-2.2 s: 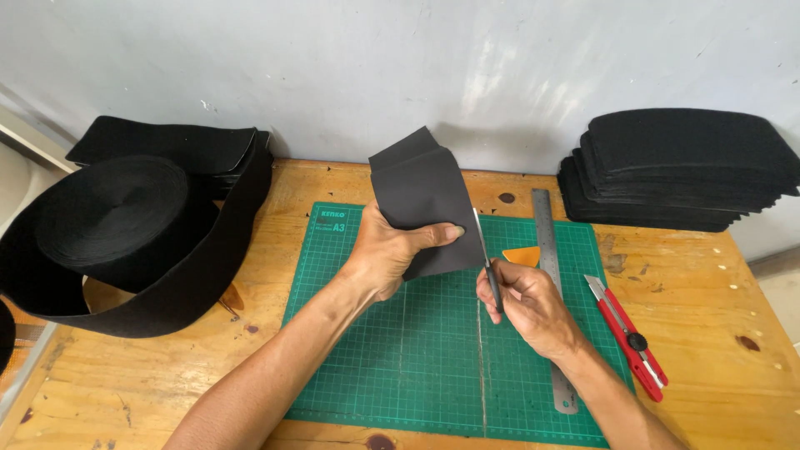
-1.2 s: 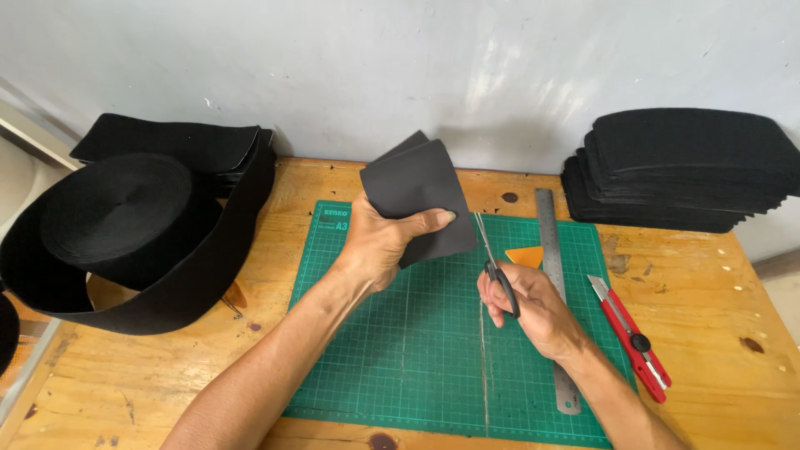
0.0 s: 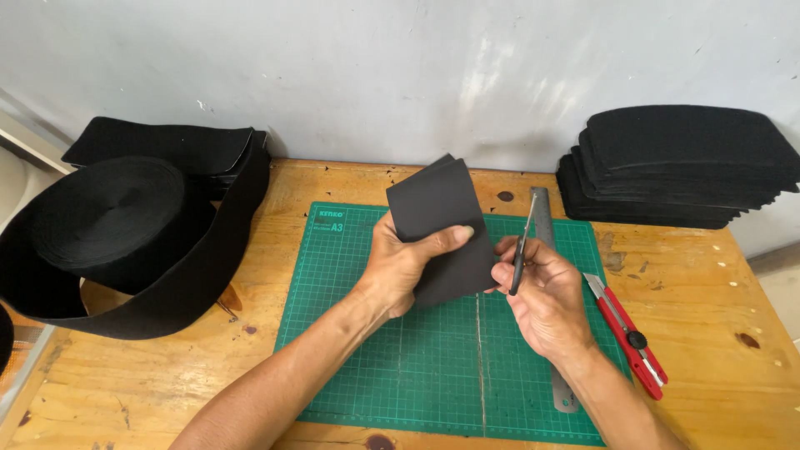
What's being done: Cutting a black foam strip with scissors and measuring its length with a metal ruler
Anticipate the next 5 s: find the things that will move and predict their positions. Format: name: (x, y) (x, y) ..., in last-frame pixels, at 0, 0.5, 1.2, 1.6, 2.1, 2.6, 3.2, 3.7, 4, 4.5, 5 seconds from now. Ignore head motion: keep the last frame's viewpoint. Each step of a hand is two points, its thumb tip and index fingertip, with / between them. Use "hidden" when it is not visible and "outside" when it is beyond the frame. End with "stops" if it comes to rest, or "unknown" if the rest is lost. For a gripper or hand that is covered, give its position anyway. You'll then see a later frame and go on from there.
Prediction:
black rectangular foam strip: (438, 212) (415, 201) (418, 202) (423, 209) (424, 210) (430, 213) (436, 220) (432, 217) (416, 202) (424, 209) (421, 231)
black-handled scissors: (520, 247) (489, 263) (485, 270) (488, 271) (489, 271) (491, 269) (491, 263) (493, 268) (486, 270) (490, 258) (491, 266)
left hand: (470, 231)/(447, 213) (447, 206)/(426, 195) (447, 210)/(427, 198) (453, 216)/(434, 204) (457, 222)/(438, 208) (463, 230)/(443, 212) (468, 235)/(448, 214) (461, 226)/(441, 208) (448, 217)/(429, 201) (455, 222)/(435, 205) (442, 208)/(423, 201)
right hand: (498, 267)/(506, 263) (480, 284)/(483, 293) (474, 286)/(481, 305) (473, 290)/(480, 304) (475, 288)/(483, 305) (476, 285)/(485, 304) (482, 277)/(493, 305) (482, 284)/(487, 306) (473, 287)/(479, 307) (483, 276)/(488, 298) (474, 291)/(488, 289)

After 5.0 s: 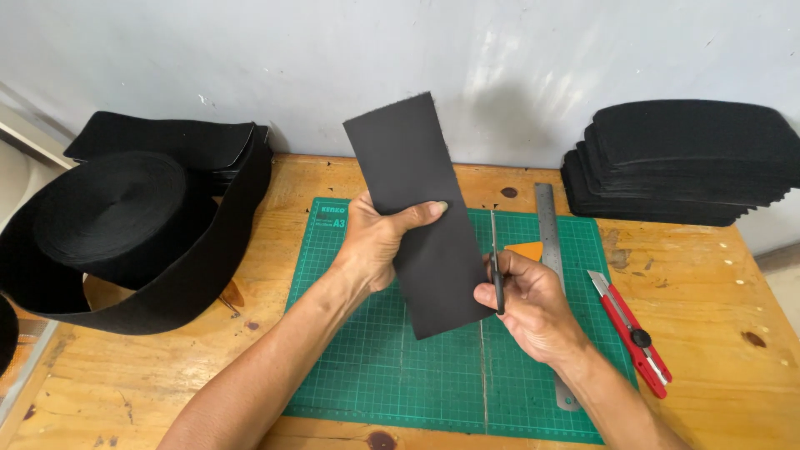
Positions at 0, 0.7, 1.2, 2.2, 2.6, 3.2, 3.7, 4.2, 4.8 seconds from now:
black rectangular foam strip: (425, 228) (430, 236) (436, 240) (444, 248) (444, 248) (436, 237) (441, 248) (438, 259) (440, 261)
left hand: (447, 204)/(427, 197) (459, 211)/(440, 204) (463, 211)/(445, 208) (474, 223)/(455, 219) (473, 222)/(454, 217) (462, 209)/(444, 203) (466, 217)/(448, 209) (455, 206)/(434, 200) (459, 212)/(439, 203)
right hand: (478, 289)/(492, 287) (478, 280)/(485, 300) (479, 278)/(484, 299) (485, 271)/(490, 298) (485, 270)/(490, 296) (479, 279)/(485, 304) (478, 284)/(494, 282) (491, 271)/(492, 287) (479, 280)/(485, 302)

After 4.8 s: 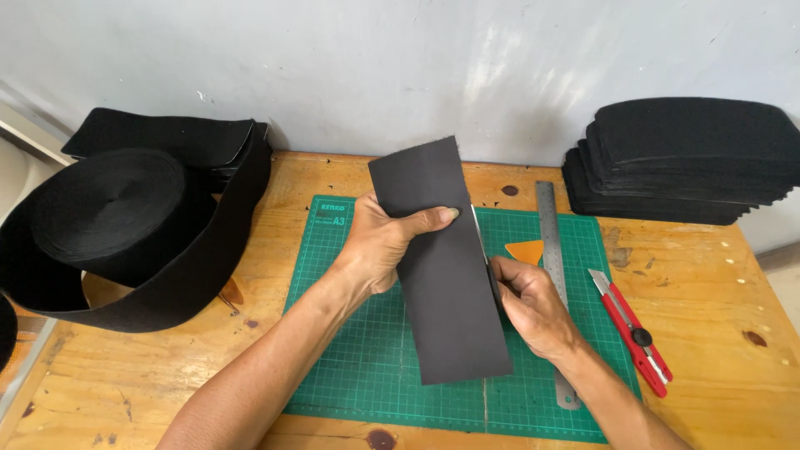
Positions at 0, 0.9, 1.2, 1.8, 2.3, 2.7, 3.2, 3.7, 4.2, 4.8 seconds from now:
black rectangular foam strip: (441, 260) (447, 271) (447, 274) (445, 272) (441, 278) (444, 282) (450, 292) (453, 299) (453, 300) (447, 287)
left hand: (461, 210)/(440, 201) (469, 222)/(448, 213) (470, 225)/(449, 215) (467, 220)/(447, 210) (454, 204)/(432, 196) (455, 205)/(433, 198) (465, 213)/(444, 208) (470, 219)/(450, 214) (472, 222)/(454, 218) (467, 218)/(449, 210)

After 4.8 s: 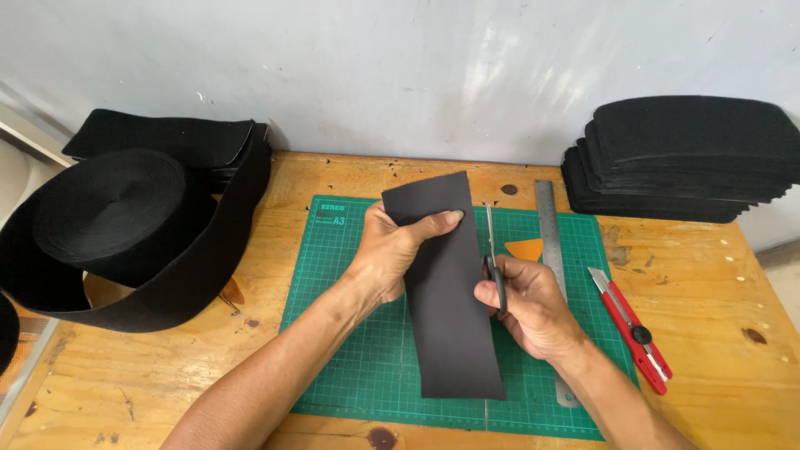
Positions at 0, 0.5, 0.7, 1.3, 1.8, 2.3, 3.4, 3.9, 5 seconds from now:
black rectangular foam strip: (446, 286) (448, 310) (451, 312) (455, 322) (454, 326) (457, 328) (452, 319) (450, 329) (407, 290)
left hand: (466, 216)/(447, 209) (448, 210)/(435, 191) (444, 208)/(432, 189) (454, 217)/(443, 202) (460, 224)/(451, 207) (461, 229)/(456, 210) (450, 217)/(441, 196) (462, 234)/(453, 207) (436, 229)/(451, 226)
right hand: (471, 284)/(486, 293) (484, 276)/(485, 285) (480, 271)/(485, 292) (476, 279)/(474, 302) (473, 278)/(479, 302) (472, 278)/(480, 305) (472, 285)/(476, 306) (474, 278)/(481, 300) (479, 272)/(488, 267)

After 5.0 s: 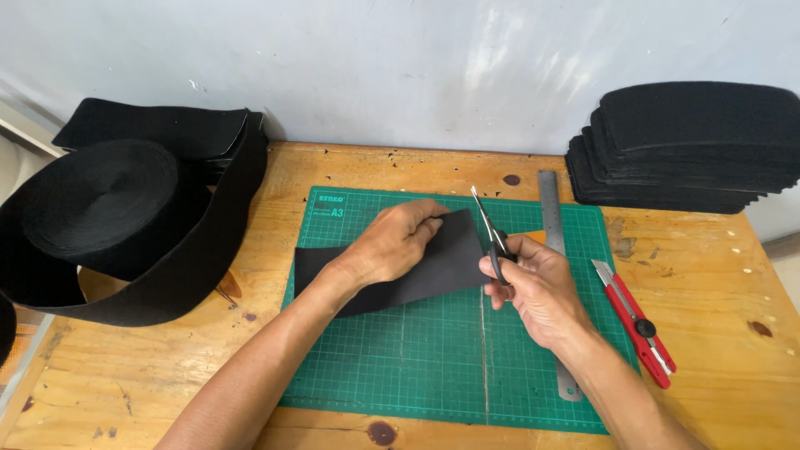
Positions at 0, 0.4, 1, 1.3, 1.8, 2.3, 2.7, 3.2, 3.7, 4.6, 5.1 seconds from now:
black rectangular foam strip: (406, 283) (436, 265) (455, 217) (484, 226) (460, 258) (453, 287) (399, 257) (389, 254) (386, 255) stops
black-handled scissors: (494, 239) (504, 233) (532, 221) (532, 220) (505, 233) (505, 236) (498, 247) (479, 265) (472, 269) stops
left hand: (436, 221)/(451, 217) (458, 218)/(438, 197) (437, 245)/(447, 216) (455, 246)/(466, 228) (479, 275)/(481, 233) (472, 273)/(467, 272) (440, 227)/(430, 204) (435, 220)/(421, 201) (430, 222)/(425, 216) (443, 224)/(430, 204) (443, 221)/(428, 203)
right hand: (481, 264)/(489, 259) (488, 259)/(497, 251) (508, 239)/(522, 238) (510, 239)/(523, 236) (491, 257)/(503, 250) (485, 261)/(497, 255) (490, 267)/(484, 275) (477, 284)/(480, 302) (471, 290)/(467, 307) (465, 286)/(467, 304) (466, 285)/(467, 304)

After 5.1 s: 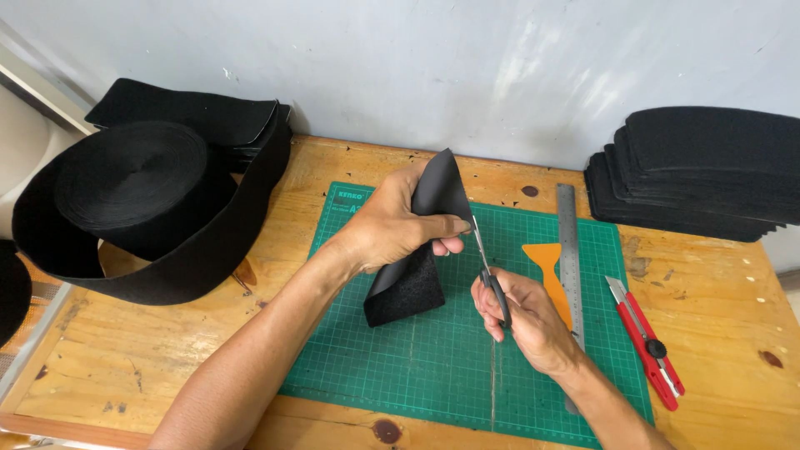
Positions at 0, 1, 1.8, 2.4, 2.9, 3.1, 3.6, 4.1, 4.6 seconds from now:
left hand: (468, 225)/(454, 206) (472, 228)/(458, 209) (476, 234)/(464, 220) (478, 244)/(467, 228) (480, 253)/(477, 230) (477, 249)/(474, 226) (471, 227)/(463, 204) stops
right hand: (484, 291)/(482, 309) (492, 287)/(495, 315) (487, 288)/(501, 311) (487, 292)/(494, 315) stops

